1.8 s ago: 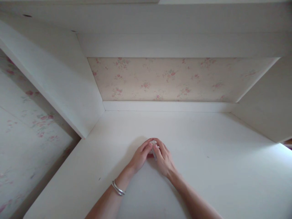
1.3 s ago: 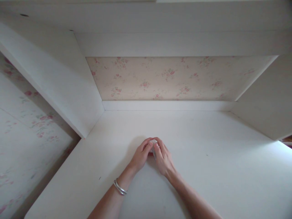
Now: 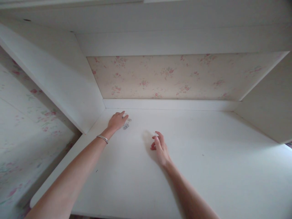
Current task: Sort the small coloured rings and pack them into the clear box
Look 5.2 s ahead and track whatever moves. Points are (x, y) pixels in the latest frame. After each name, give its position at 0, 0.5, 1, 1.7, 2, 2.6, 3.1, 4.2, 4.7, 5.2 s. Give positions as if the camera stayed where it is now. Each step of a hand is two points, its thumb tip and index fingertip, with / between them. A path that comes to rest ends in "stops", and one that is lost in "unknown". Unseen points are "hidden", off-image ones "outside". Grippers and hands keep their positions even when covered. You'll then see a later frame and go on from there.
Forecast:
clear plastic box: (124, 117) (141, 138) (147, 139) (147, 144) (147, 144) (152, 137) (151, 139) (175, 129) (189, 131) (204, 133)
clear plastic lid: (156, 137) (156, 137) (152, 141) (148, 143) (148, 143) (153, 137) (152, 139) (175, 130) (190, 132) (205, 134)
left hand: (128, 116)/(125, 112) (136, 130)/(140, 127) (149, 138)/(147, 133) (142, 137)/(143, 132) (142, 137)/(143, 132) (147, 139)/(148, 144) (143, 136)/(149, 143) (139, 135)/(142, 137) (143, 137)/(145, 138) (148, 142)/(150, 145)
right hand: (156, 138)/(155, 132) (154, 140)/(156, 132) (147, 144)/(151, 134) (152, 141)/(152, 135) (152, 142)/(152, 135) (158, 137)/(159, 130) (153, 142)/(156, 131) (177, 129)/(177, 128) unknown

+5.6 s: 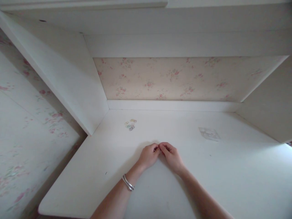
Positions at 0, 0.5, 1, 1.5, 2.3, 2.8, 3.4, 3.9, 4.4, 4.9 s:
bunch of small coloured rings: (130, 125) (130, 125) (130, 125) (134, 122) (148, 128) (158, 135) (157, 134) (157, 134) (160, 132) (157, 132)
left hand: (161, 147)/(163, 151) (161, 148)/(164, 151) (151, 139)/(151, 140) (138, 123)/(135, 118) (149, 129)/(147, 130) (159, 125)/(156, 128) (139, 132)/(136, 126) (151, 127)/(154, 122) (160, 133)/(161, 128) (156, 129)/(154, 124)

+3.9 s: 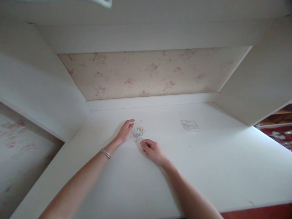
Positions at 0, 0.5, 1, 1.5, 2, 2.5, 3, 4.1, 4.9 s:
clear plastic box: (190, 125) (190, 125) (190, 125) (190, 125) (190, 125) (186, 123) (182, 124) (137, 145) (178, 129)
clear plastic lid: (191, 127) (191, 127) (191, 127) (191, 127) (191, 127) (186, 126) (181, 125) (136, 147) (178, 130)
bunch of small coloured rings: (137, 132) (143, 129) stops
left hand: (132, 126)/(135, 121) (143, 131)/(144, 125) (137, 127)/(137, 122) (134, 129)/(137, 128) (133, 126)/(136, 124) (132, 144)/(135, 140) (137, 153)/(139, 144) (139, 153)/(133, 135) (135, 150)/(135, 141)
right hand: (143, 143)/(140, 147) (142, 144)/(140, 148) (143, 143)/(141, 147) (145, 143)/(143, 144) (145, 143)/(143, 144) (176, 127)/(179, 124) (177, 126)/(180, 122) (138, 150)/(137, 144) (175, 132)/(177, 128)

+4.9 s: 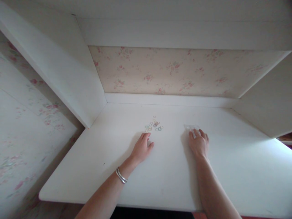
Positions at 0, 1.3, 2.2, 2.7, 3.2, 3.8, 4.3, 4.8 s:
bunch of small coloured rings: (155, 126) (146, 131) (154, 132) stops
left hand: (153, 143)/(153, 135) (143, 136)/(145, 135) (147, 139)/(148, 139) (148, 140)/(149, 142) (148, 146)/(149, 149) (146, 141)/(147, 142) (145, 140)/(147, 142) (148, 140)/(149, 141)
right hand: (192, 132)/(193, 129) (150, 131)/(149, 127) (164, 136)/(161, 138) (162, 137)/(159, 138) (153, 137)/(151, 137) (155, 137)/(152, 138) (157, 134)/(155, 135) (159, 135)/(158, 135)

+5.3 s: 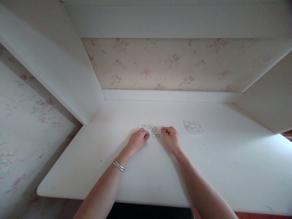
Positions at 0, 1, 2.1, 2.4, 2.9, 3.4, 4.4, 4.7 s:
small blue ring: (158, 136) (158, 136) (157, 136) (155, 137) (152, 139) (149, 142) (158, 138) (158, 138)
left hand: (148, 135)/(149, 137) (147, 145)/(148, 146) (144, 143)/(146, 145) (144, 143)/(146, 145) (144, 143)/(145, 146) (141, 137)/(142, 138) (151, 135)/(152, 137) (150, 142)/(150, 143)
right hand: (163, 129)/(161, 129) (162, 130)/(160, 130) (160, 138)/(157, 137) (160, 138)/(158, 140) (156, 140)/(154, 141) (152, 144)/(150, 145) (163, 135)/(160, 135) (163, 135)/(159, 136)

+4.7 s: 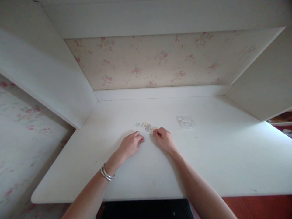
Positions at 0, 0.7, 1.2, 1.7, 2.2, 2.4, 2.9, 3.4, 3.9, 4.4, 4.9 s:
small yellow ring: (143, 140) hidden hidden (137, 141) stops
small blue ring: (151, 135) (152, 135) (151, 136) (143, 141) stops
small pale pink ring: hidden hidden hidden hidden hidden hidden (149, 131) (150, 135) (149, 140) stops
left hand: (143, 140)/(144, 142) (144, 141)/(144, 144) (144, 143)/(145, 144) (135, 135)/(137, 135) stops
right hand: (156, 133)/(153, 133) (153, 137)/(151, 137) (153, 137)/(151, 139) (146, 142)/(143, 143) (147, 139)/(145, 141) (151, 135)/(150, 137) (151, 136)/(149, 131) (152, 136)/(151, 137) (149, 141)/(148, 142) (153, 134)/(151, 131) (155, 133)/(153, 135)

